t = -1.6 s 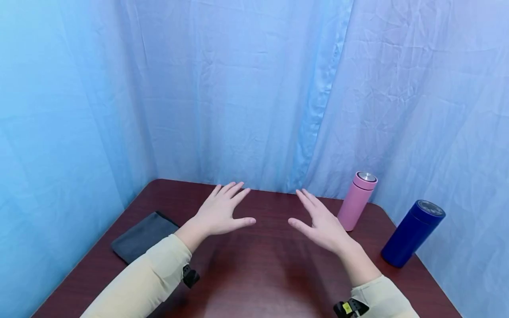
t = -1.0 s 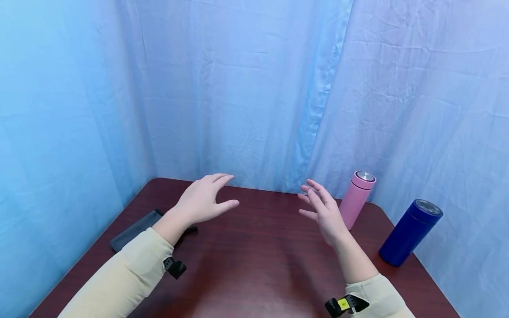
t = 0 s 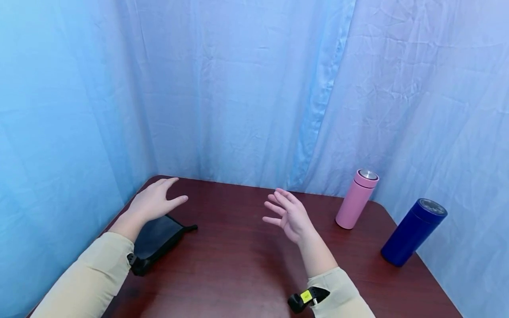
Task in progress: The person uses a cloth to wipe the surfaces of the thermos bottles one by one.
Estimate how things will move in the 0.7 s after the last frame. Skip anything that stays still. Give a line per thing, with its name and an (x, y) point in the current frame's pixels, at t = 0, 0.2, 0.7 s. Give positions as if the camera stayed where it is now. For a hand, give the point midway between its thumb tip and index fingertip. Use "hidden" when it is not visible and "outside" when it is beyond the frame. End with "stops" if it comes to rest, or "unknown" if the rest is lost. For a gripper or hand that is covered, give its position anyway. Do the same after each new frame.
left hand: (184, 187) (176, 191) (154, 209)
right hand: (277, 192) (266, 197) (243, 206)

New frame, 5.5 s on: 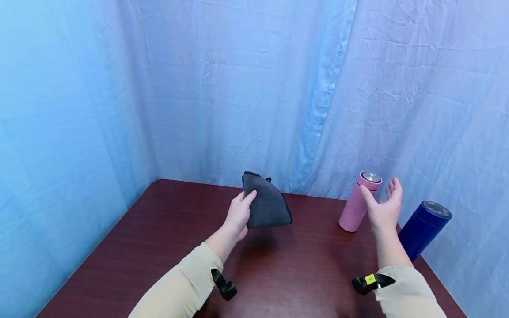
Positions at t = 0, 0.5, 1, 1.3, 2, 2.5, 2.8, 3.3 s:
dark gray folded cloth: (266, 202) (273, 206) (277, 207) (278, 208) (273, 189) (262, 184) (252, 185) (234, 194)
pink thermos bottle: (359, 202) (359, 202) (360, 201) (359, 201) (361, 190) (347, 181) (334, 185) (314, 199)
left hand: (258, 188) (265, 191) (268, 193) (270, 193) (266, 176) (255, 172) (245, 174) (227, 183)
right hand: (381, 181) (374, 191) (365, 195) (363, 196) (362, 185) (346, 178) (334, 183) (317, 195)

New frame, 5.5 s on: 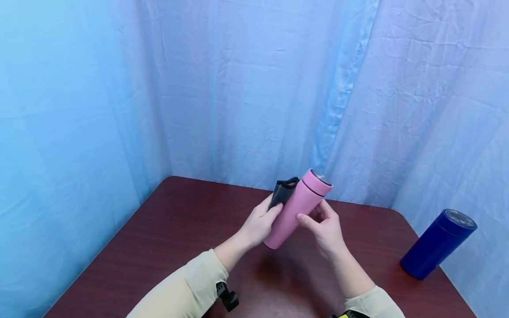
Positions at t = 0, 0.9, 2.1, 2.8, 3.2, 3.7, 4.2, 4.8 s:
dark gray folded cloth: (282, 194) (284, 198) (278, 207) (279, 207) (285, 191) (292, 206) (278, 212) (291, 208)
pink thermos bottle: (297, 209) (307, 204) (308, 205) (302, 209) (291, 218) (312, 203) (307, 207) (311, 206)
left hand: (284, 196) (287, 200) (283, 205) (284, 207) (288, 193) (291, 214) (283, 210) (287, 214)
right hand: (303, 204) (314, 202) (318, 199) (311, 198) (303, 205) (320, 193) stops

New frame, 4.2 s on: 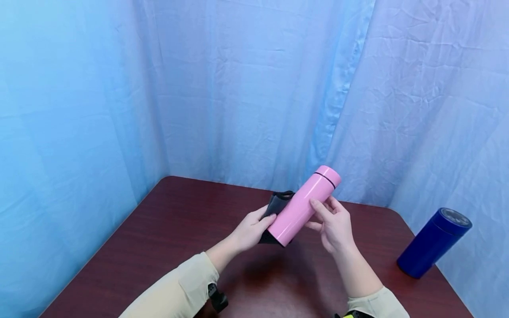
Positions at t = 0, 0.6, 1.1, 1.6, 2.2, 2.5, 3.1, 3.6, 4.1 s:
dark gray folded cloth: (274, 210) (288, 207) (279, 207) (282, 213) (282, 207) (277, 214) (286, 193) (282, 209) (281, 201)
pink thermos bottle: (304, 206) (308, 204) (314, 202) (316, 202) (304, 210) (312, 203) (292, 215) (301, 209) (301, 212)
left hand: (280, 208) (284, 213) (292, 227) (281, 220) (285, 208) (278, 215) (289, 195) (282, 212) (285, 203)
right hand: (315, 195) (316, 195) (319, 195) (323, 196) (312, 202) (320, 196) (298, 209) (305, 205) (307, 212)

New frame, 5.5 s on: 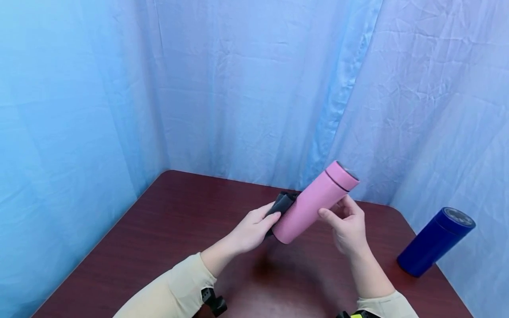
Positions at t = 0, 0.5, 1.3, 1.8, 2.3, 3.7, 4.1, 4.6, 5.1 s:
dark gray folded cloth: (279, 208) (272, 223) (277, 207) (290, 193) (282, 210) (296, 206) (289, 214) (297, 207) (285, 210)
pink thermos bottle: (314, 202) (310, 205) (303, 207) (296, 215) (306, 211) (311, 211) (321, 205) (313, 208) (323, 200)
left hand: (284, 206) (280, 213) (282, 203) (292, 200) (287, 208) (296, 207) (289, 217) (295, 211) (296, 229)
right hand: (323, 200) (320, 198) (313, 198) (305, 200) (318, 200) (319, 201) (330, 197) (321, 199) (330, 194)

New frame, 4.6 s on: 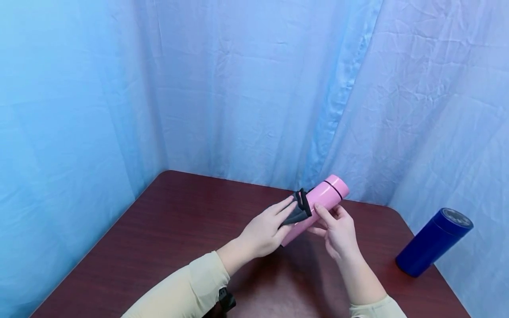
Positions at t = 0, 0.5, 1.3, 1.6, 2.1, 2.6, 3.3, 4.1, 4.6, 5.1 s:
dark gray folded cloth: (297, 209) (285, 212) (288, 214) (300, 208) (291, 217) (286, 205) (290, 201) (291, 207) (274, 228) (278, 240)
pink thermos bottle: (313, 210) (323, 202) (325, 203) (316, 207) (316, 210) (299, 219) (304, 213) (314, 211) (324, 210) (316, 212)
left hand: (295, 213) (296, 232) (297, 231) (300, 213) (291, 220) (289, 204) (293, 201) (294, 206) (283, 213) (287, 211)
right hand: (321, 200) (330, 196) (330, 198) (322, 202) (324, 200) (308, 209) (307, 212) (321, 210) (334, 210) (328, 210)

